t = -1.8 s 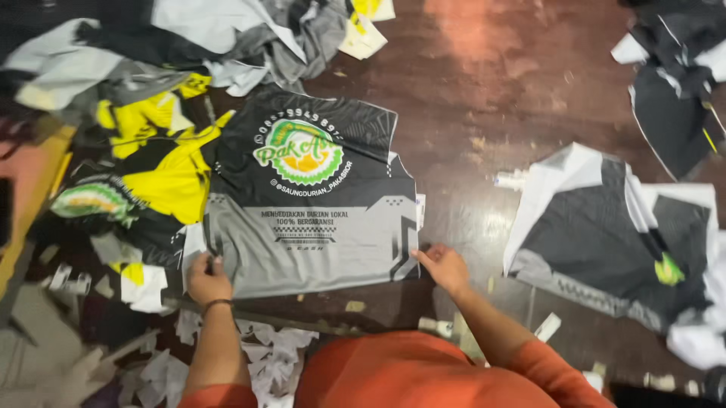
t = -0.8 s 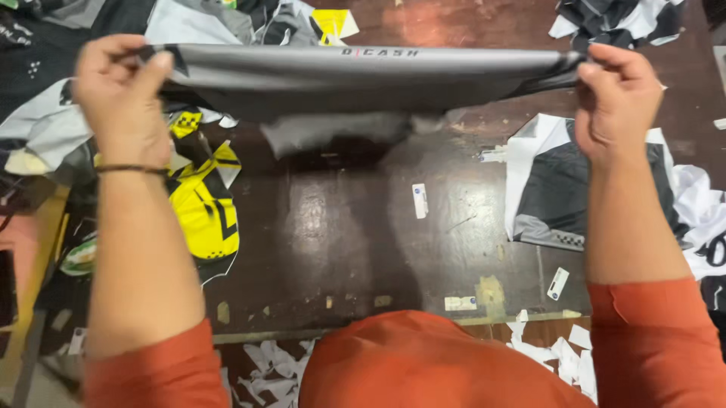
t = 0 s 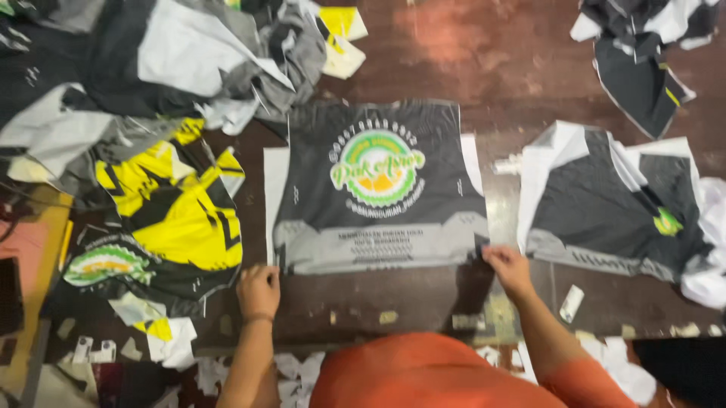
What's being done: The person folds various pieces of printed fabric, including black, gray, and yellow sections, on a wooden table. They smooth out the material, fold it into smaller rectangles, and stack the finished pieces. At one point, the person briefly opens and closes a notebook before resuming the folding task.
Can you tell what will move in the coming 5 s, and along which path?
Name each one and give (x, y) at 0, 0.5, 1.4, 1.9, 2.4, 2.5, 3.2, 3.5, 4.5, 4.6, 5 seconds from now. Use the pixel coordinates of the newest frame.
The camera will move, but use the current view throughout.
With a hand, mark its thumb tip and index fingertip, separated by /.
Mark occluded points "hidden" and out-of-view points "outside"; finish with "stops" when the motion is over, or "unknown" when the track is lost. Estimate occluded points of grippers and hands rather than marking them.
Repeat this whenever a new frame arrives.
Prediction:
black and gray jersey back panel with round logo: (380, 190) (376, 204) stops
black and gray V-neck jersey front panel: (170, 59) (170, 59) (177, 58) (295, 35) (283, 142) (300, 171) (359, 331) (438, 292) (460, 294) (456, 295) (465, 287)
left hand: (275, 276)/(280, 274) (277, 196)/(284, 190) (269, 86)/(277, 86) (269, 8)/outside (219, 66)/(218, 46) (283, 95)/(284, 83) (365, 248)/(367, 236) (454, 304)/(438, 261) (380, 350)/(379, 348) (378, 351)/(374, 345) (351, 331)/(349, 324)
right hand: (486, 260)/(482, 256) (491, 266)/(488, 261) (436, 231)/(434, 225) (300, 98)/(328, 29) outside (382, 105)/(383, 49) outside (474, 293)/(458, 264) (558, 294)/(561, 295) (545, 301)/(550, 303) (586, 281)/(588, 280)

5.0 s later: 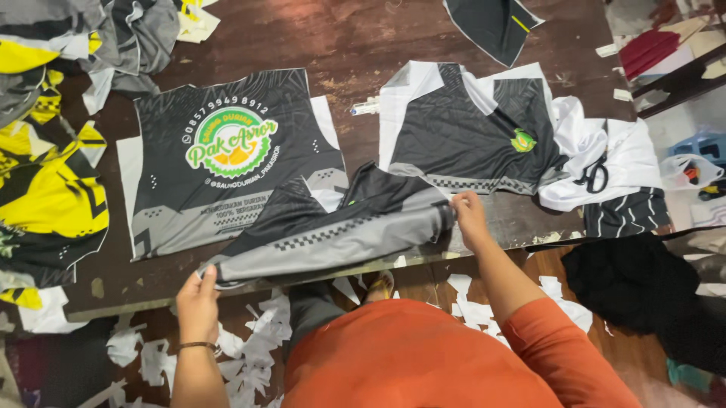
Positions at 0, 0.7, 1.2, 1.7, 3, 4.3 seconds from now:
black and gray V-neck jersey front panel: (335, 227) (291, 240) (283, 238) (278, 234) (237, 153) (333, 47)
left hand: (212, 275)/(216, 271) (150, 267)/(157, 262) (158, 266)/(164, 261) (150, 251)/(142, 240) (72, 80)/(69, 82) outside
right hand: (453, 207)/(456, 206) (467, 201)/(466, 202) (384, 269)/(388, 269) (383, 287)/(392, 277) (432, 131)/(444, 139) (521, 37)/(526, 17)

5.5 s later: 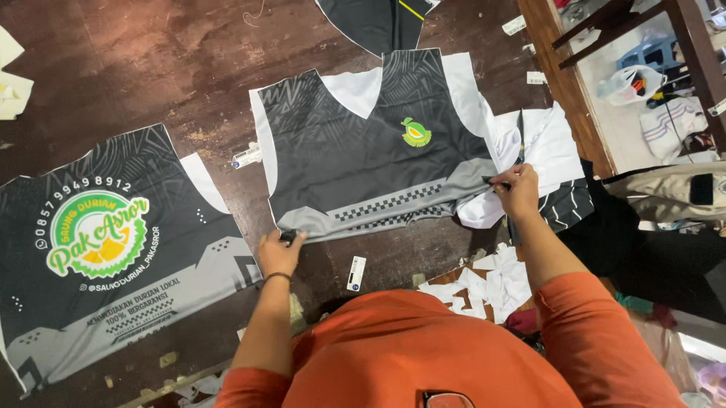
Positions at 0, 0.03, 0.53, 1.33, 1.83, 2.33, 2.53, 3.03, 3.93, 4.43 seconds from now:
black and gray V-neck jersey front panel: (380, 147) (380, 147) (360, 172) (367, 168) (321, 131) (298, 35) (346, 17) (342, 150) (347, 162) (348, 163)
left hand: (308, 241)/(289, 243) (307, 242)/(288, 241) (278, 259)/(265, 252) (339, 243)/(302, 235) (331, 230)/(322, 226) (147, 130)/(150, 104) (157, 144)/(173, 106) (289, 248)/(296, 230) (296, 290)/(299, 264) (191, 303)/(183, 284)
right hand: (492, 189)/(489, 180) (493, 189)/(490, 182) (479, 219)/(481, 215) (288, 215)/(297, 215) (304, 70)/(316, 74) unknown

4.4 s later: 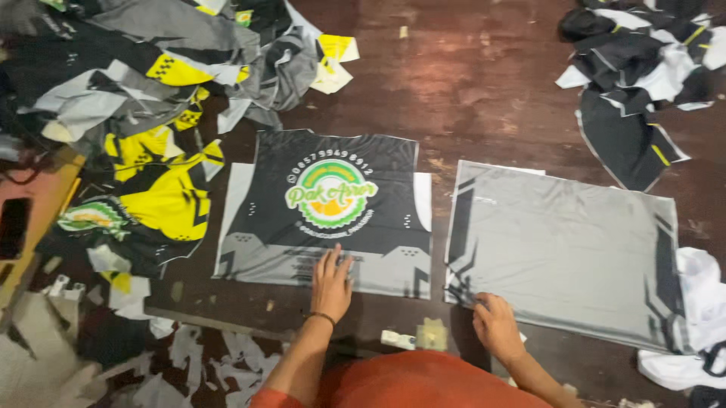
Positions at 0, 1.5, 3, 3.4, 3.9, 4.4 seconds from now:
black and gray jersey back panel with round logo: (329, 215) (322, 212) (323, 221) (292, 185) (304, 113) (328, 203)
left hand: (349, 283)/(352, 264) (223, 273)/(223, 273) (292, 278)/(281, 273) (235, 273)/(234, 263) (142, 128)/(159, 128) (251, 265)/(259, 257)
right hand: (476, 317)/(473, 311) (428, 295)/(439, 298) (259, 244)/(259, 234) (342, 143)/(339, 127) (475, 104)/(477, 88) (437, 276)/(445, 259)

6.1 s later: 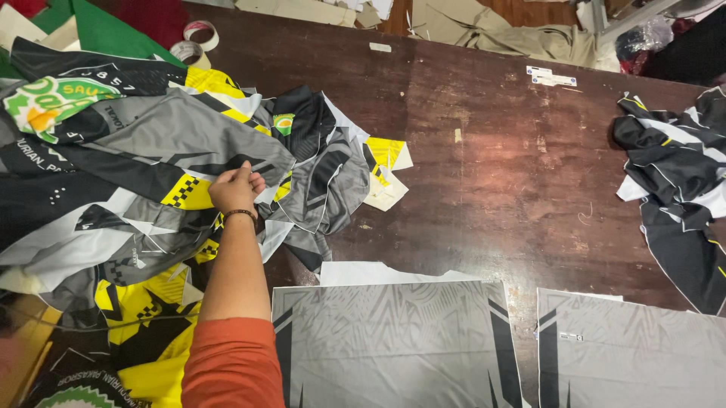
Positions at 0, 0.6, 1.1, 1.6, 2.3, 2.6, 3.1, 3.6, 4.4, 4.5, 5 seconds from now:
black and gray jersey back panel with round logo: (147, 125) (144, 121) (438, 356) outside outside outside outside (471, 335) (413, 396) stops
black and yellow jersey back panel with round logo: (130, 380) (130, 380) (130, 380) (130, 380) (130, 380) (130, 380) (130, 380) (130, 380) (142, 394) (143, 390) outside
left hand: (248, 166)/(248, 175) (242, 167)/(240, 173) (343, 397)/(381, 397) outside outside outside outside/(285, 383) (198, 291)/(203, 276) outside outside outside

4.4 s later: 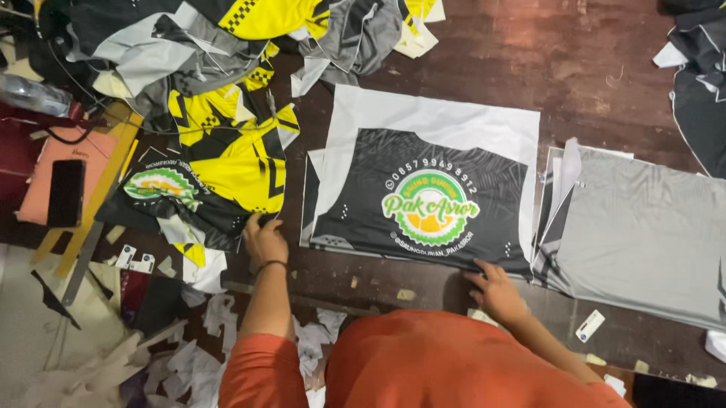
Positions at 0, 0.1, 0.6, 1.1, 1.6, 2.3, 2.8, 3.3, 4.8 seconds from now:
black and yellow jersey back panel with round logo: (210, 181) (210, 181) (266, 202) (474, 244) (404, 230) (439, 182) (461, 129) (471, 122) outside
left hand: (278, 233)/(266, 215) (268, 239)/(268, 224) (319, 193)/(331, 179) (316, 214)/(313, 202) (300, 243)/(279, 250) (266, 115)/(267, 92) (313, 57)/(322, 50) (333, 65)/(335, 49) outside
right hand: (471, 298)/(464, 280) (471, 296)/(464, 280) (345, 301)/(342, 230) (567, 198)/(560, 168) (492, 290)/(498, 298) (647, 217)/(654, 223) (634, 124)/(640, 131) (621, 125)/(635, 137) outside

